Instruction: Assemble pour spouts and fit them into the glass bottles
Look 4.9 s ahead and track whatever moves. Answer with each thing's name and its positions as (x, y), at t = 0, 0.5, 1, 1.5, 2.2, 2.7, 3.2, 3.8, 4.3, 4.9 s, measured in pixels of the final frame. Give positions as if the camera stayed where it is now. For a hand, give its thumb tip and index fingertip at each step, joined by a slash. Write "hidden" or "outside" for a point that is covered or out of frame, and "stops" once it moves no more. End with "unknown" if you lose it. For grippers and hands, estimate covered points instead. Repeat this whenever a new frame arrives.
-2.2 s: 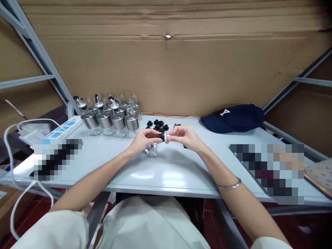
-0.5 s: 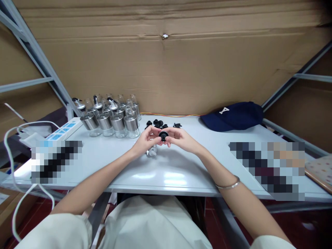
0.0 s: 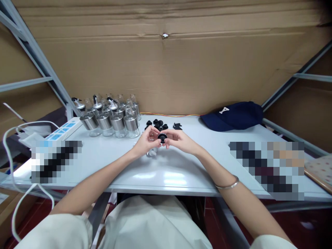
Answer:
left hand: (164, 142)/(158, 135) (162, 145)/(154, 138) (162, 143)/(154, 137) (162, 138)/(158, 133) (162, 138)/(157, 130) (163, 140)/(157, 130) (165, 142)/(165, 131) (164, 141)/(164, 132) (161, 139)/(162, 130) (163, 141)/(163, 132)
right hand: (163, 141)/(158, 138) (166, 145)/(158, 140) (164, 144)/(158, 139) (161, 139)/(159, 139) (162, 138)/(161, 137) (162, 143)/(168, 137) (164, 140)/(171, 135) (164, 141)/(168, 136) (185, 123)/(182, 123) (180, 136)/(176, 134)

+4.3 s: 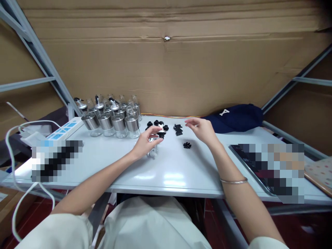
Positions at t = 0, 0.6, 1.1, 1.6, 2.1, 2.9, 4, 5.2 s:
metal pour spout with black stopper: (161, 133) (162, 134) (162, 134) (165, 141) (166, 143) (166, 141) (165, 139) (163, 135)
small black flip cap: hidden (178, 135) (169, 144) (175, 134) (173, 136) (171, 134) (169, 132) (164, 128)
left hand: (162, 139)/(162, 131) (164, 141)/(164, 133) (164, 143)/(161, 127) (166, 150)/(164, 128) (167, 152)/(166, 130) (167, 151)/(169, 131) (166, 149)/(167, 129) (164, 145)/(162, 125)
right hand: (186, 124)/(182, 124) (181, 137)/(177, 136) (171, 144)/(169, 145) (171, 131)/(175, 129) (169, 133)/(175, 132) (169, 132)/(169, 133) (169, 136)/(166, 131) (165, 140)/(164, 130)

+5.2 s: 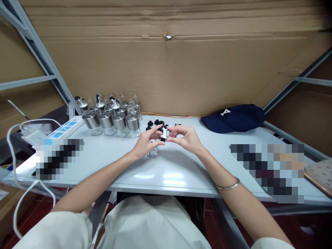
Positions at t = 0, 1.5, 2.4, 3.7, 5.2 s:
right hand: (166, 140)/(164, 130) (167, 134)/(171, 138) (168, 134)/(168, 129) (169, 130)/(168, 130) (166, 140)/(164, 132)

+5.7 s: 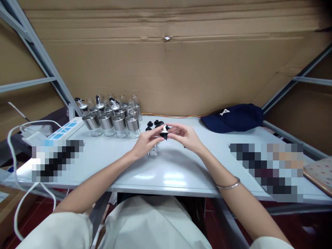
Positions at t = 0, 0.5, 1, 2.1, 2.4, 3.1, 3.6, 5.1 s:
metal pour spout with black stopper: (164, 132) (163, 136) (164, 132) (163, 137) (162, 138) (162, 135) (163, 135) (181, 119)
left hand: (163, 140)/(164, 126) (160, 135)/(163, 133) (162, 138)/(165, 127) (162, 141)/(165, 132) (160, 143)/(163, 135) (161, 140)/(163, 132) (163, 140)/(166, 133) (139, 127)/(135, 119)
right hand: (167, 136)/(164, 125) (166, 136)/(163, 134) (167, 133)/(167, 131) (167, 142)/(165, 135) (167, 143)/(164, 136) (166, 140)/(163, 133) (166, 140)/(166, 134) (181, 122)/(176, 118)

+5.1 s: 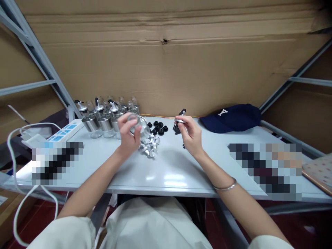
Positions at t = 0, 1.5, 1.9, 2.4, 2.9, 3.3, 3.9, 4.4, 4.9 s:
metal pour spout with black stopper: (179, 120) (178, 127) (177, 128) (176, 129) (175, 133) (175, 135) (175, 134) (176, 133) (137, 96)
small black flip cap: (183, 112) (185, 118) (181, 117) (179, 118) (178, 123) (178, 124) (178, 124) (177, 123) (133, 85)
glass bottle with steel sleeve: (138, 127) (170, 153) (170, 153) (170, 154) (170, 155) (169, 155) (170, 155) (171, 154) (143, 119)
left hand: (139, 128)/(134, 120) (178, 144)/(177, 122) (177, 144)/(174, 125) (176, 143)/(174, 127) (176, 144)/(171, 132) (177, 144)/(170, 135) (176, 146)/(171, 133) (176, 146)/(172, 131) (143, 109)/(133, 96)
right hand: (180, 123)/(175, 119) (175, 135)/(175, 125) (173, 137)/(172, 128) (172, 138)/(177, 129) (173, 140)/(177, 135) (175, 142)/(176, 139) (174, 142)/(177, 136) (175, 141)/(180, 131) (181, 137)/(184, 126)

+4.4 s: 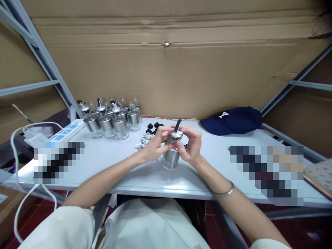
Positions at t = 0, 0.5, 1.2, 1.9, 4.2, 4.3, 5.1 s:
metal pour spout with black stopper: (177, 134) (138, 97) (129, 111) (129, 111) (129, 111) (129, 111) hidden
small black flip cap: (178, 124) (135, 87) (128, 105) (128, 105) (128, 105) (128, 105) hidden
glass bottle with steel sleeve: (171, 156) (144, 121) (131, 129) stops
pair of steel-sleeved glass bottles: hidden hidden hidden hidden (142, 100) (142, 98) (117, 103)
left hand: (176, 147)/(173, 133) (144, 110)/(135, 97) (134, 119)/(130, 111) (103, 98)/(105, 100) (105, 101)/(98, 102) (104, 101)/(97, 101) unknown
right hand: (176, 142)/(181, 132) (182, 138)/(185, 128) (172, 134)/(172, 128) (137, 107)/(132, 104) (139, 86)/(141, 86) (139, 84)/(141, 84) (106, 76)/(112, 78)

